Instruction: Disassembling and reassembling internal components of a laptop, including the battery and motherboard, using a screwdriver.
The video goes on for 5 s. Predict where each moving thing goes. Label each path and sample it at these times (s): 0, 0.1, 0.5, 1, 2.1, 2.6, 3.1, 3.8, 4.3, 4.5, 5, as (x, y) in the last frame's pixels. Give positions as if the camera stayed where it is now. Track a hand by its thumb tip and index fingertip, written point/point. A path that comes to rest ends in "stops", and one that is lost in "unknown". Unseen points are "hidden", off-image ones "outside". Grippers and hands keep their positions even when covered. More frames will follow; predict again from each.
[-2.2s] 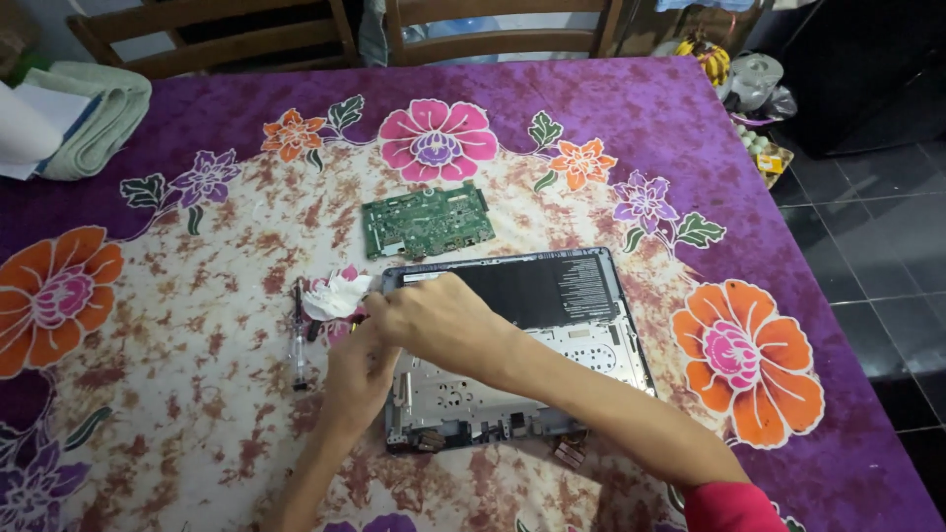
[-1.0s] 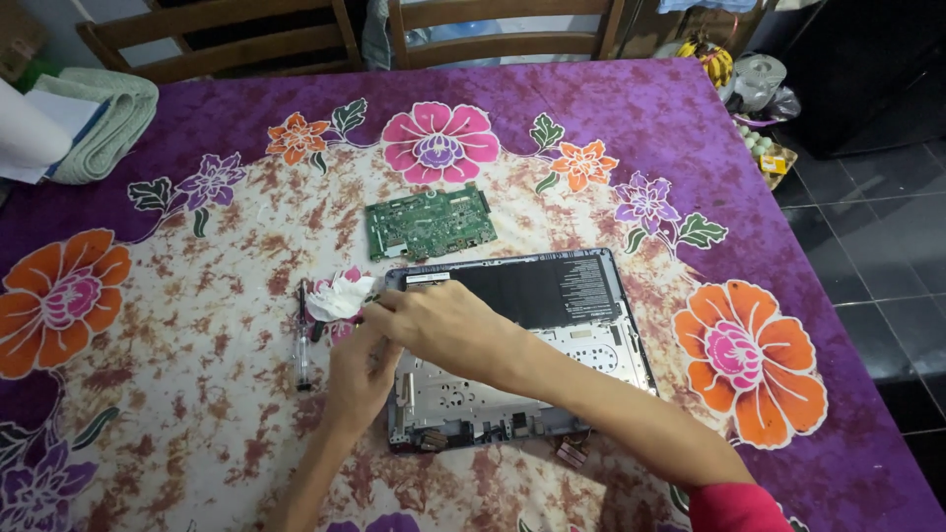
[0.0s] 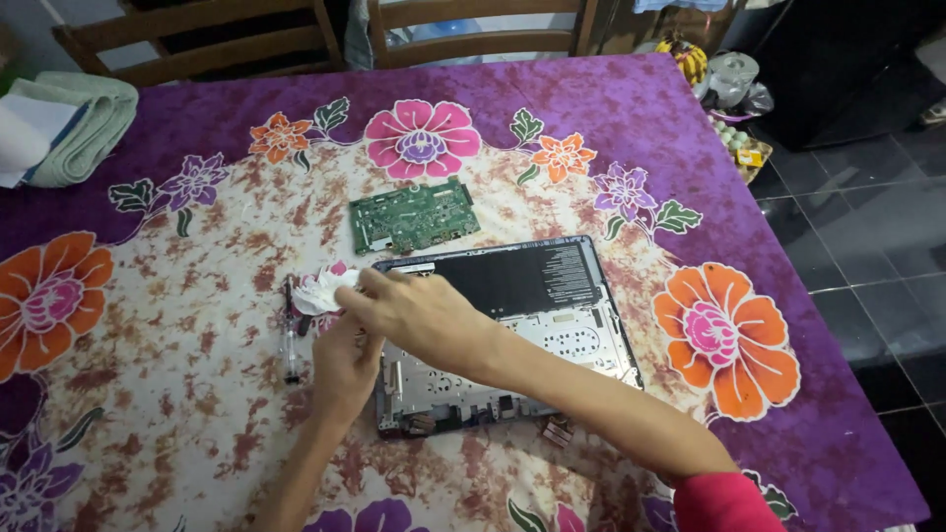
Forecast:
left hand: (378, 320)/(385, 313) (378, 319)/(386, 314) (380, 323)/(389, 316) (390, 306)/(390, 305) (387, 315)/(349, 262) (391, 320)/(344, 245) (382, 317)/(337, 245) (382, 316)/(351, 255) (384, 317)/(360, 262) (392, 326)/(361, 262) (378, 319)/(352, 254)
right hand: (378, 310)/(360, 303) (382, 309)/(365, 310) (390, 305)/(376, 310) (390, 294)/(380, 299) (380, 296)/(375, 291) (367, 304)/(375, 288) (376, 302)/(367, 288) (382, 298)/(371, 295) (376, 299)/(361, 293) (381, 293)/(377, 292) (370, 299)/(370, 287)

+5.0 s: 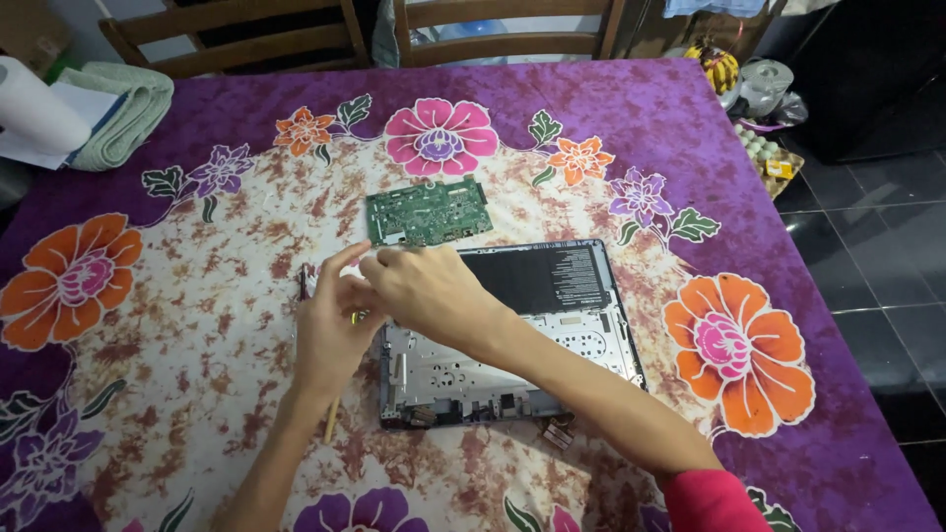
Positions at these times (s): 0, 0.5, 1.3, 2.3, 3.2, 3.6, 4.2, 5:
left hand: (386, 308)/(363, 243) (390, 310)/(360, 227) (389, 308)/(352, 228) (388, 306)/(345, 226) (387, 306)/(357, 236) (384, 307)/(355, 229) (380, 300)/(329, 219) (383, 305)/(346, 219)
right hand: (379, 288)/(380, 277) (385, 291)/(384, 283) (391, 285)/(390, 281) (394, 285)/(381, 283) (392, 282)/(388, 284) (391, 275)/(387, 279) (373, 311)/(354, 297) (382, 293)/(370, 285)

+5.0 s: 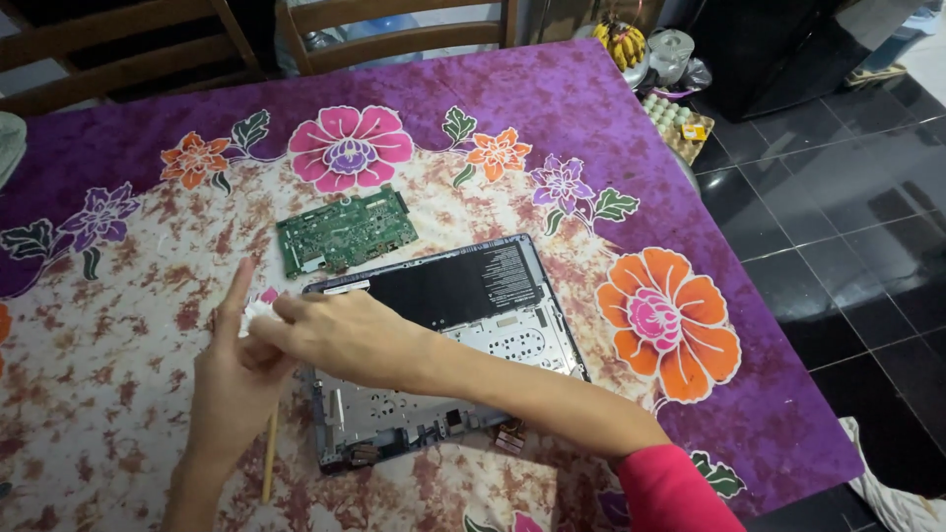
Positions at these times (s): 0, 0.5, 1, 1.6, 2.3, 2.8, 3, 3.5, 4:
red-handled screwdriver: hidden hidden hidden hidden (445, 312) (565, 349) (565, 352) (565, 353) (554, 346)
left hand: (300, 349)/(238, 263) (309, 356)/(268, 271) (316, 362)/(282, 288) (311, 352)/(284, 289) (379, 308)/(371, 239) (489, 366)/(505, 361) (512, 386)/(510, 358) (519, 376)/(517, 344) (521, 357)/(517, 347)
right hand: (296, 336)/(278, 332) (321, 330)/(298, 326) (271, 351)/(306, 326) (316, 331)/(280, 312) (441, 309)/(436, 303) (580, 338)/(572, 348) (582, 343)/(579, 354) (583, 337)/(576, 359) (570, 337)/(574, 354)

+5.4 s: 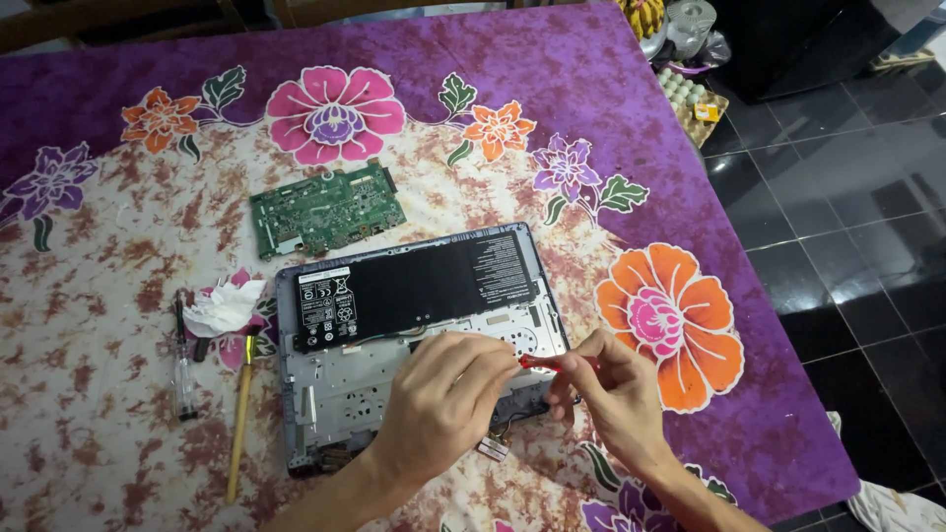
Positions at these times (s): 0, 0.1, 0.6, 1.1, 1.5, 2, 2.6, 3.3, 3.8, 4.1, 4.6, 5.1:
red-handled screwdriver: (547, 362) (547, 362) (566, 342) (567, 348) (568, 347) (568, 348) (597, 281) (566, 281) (563, 280) (565, 279) (570, 274) (557, 286)
left hand: (518, 367)/(510, 361) (521, 374)/(510, 364) (487, 361)/(478, 348) (491, 364)/(484, 348) (490, 361)/(483, 352) (490, 359)/(484, 352) (506, 319)/(529, 288) (516, 310)/(525, 291) stops
right hand: (563, 357)/(567, 375) (565, 356)/(566, 373) (598, 344)/(591, 335) (595, 349)/(591, 339) (600, 349)/(594, 338) (596, 354)/(595, 339) (604, 277)/(605, 265) (574, 276)/(575, 267) (568, 274)/(569, 267) (573, 270)/(570, 267) (584, 263)/(583, 262) (554, 282)/(555, 274)

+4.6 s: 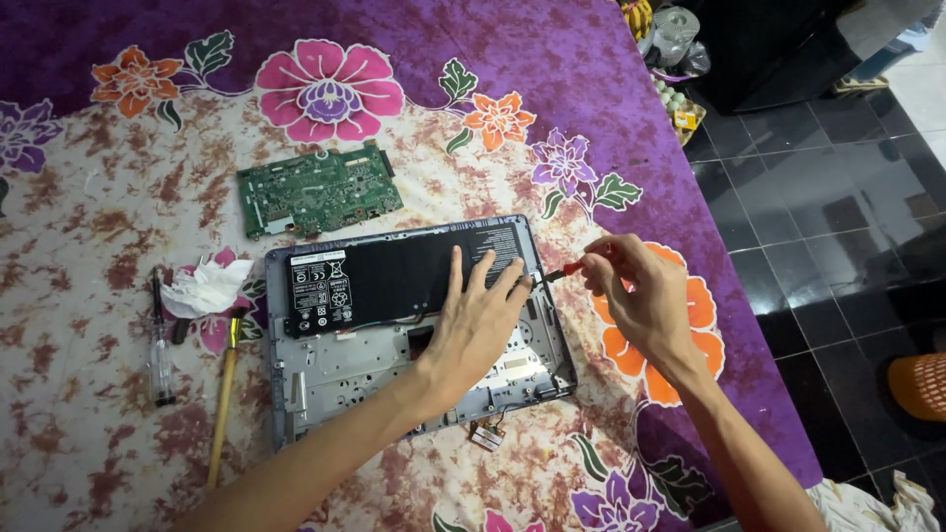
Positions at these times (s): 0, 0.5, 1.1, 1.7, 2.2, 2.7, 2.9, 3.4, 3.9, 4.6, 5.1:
red-handled screwdriver: (575, 266) (564, 277) (559, 273) (552, 276) (548, 268) (544, 259) (543, 264) (558, 248) (561, 257) hidden hidden
left hand: (509, 305)/(527, 282) (514, 307)/(526, 287) (514, 306)/(524, 285) (514, 302)/(524, 285) (556, 294)/(541, 265) (548, 273)/(550, 268) (561, 274)/(555, 271) (562, 271)/(561, 260) (567, 272)/(595, 174) (576, 284)/(600, 189) (573, 274)/(582, 206)
right hand: (590, 256)/(589, 255) (561, 273)/(562, 265) (556, 272)/(559, 263) (558, 259)/(565, 275) (537, 237)/(560, 265) (558, 255)/(559, 249) (558, 264)/(563, 260) (552, 259)/(561, 249) (544, 270)/(551, 252) (553, 262)/(563, 253) (567, 258)/(580, 244)

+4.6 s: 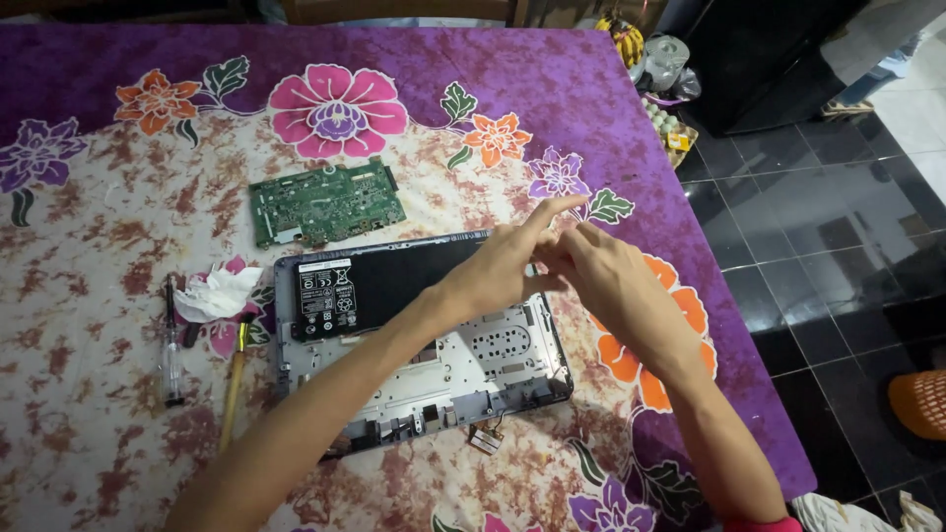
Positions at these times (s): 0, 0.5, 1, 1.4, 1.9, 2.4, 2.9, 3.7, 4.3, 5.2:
left hand: (569, 288)/(590, 198) (567, 279)/(575, 215) (565, 277)/(576, 215) (572, 286)/(589, 215) (570, 279)/(593, 204) (560, 276)/(583, 211) (567, 282)/(593, 213) (562, 282)/(591, 209) (570, 276)/(583, 214) (576, 276)/(588, 177)
right hand: (548, 268)/(557, 259) (561, 264)/(573, 251) (556, 275)/(564, 255) (544, 271)/(560, 255) (564, 272)/(566, 255) (566, 269)/(569, 257) (561, 272)/(571, 266) (567, 276)/(572, 261) (563, 259)/(581, 253) (560, 275)/(565, 254)

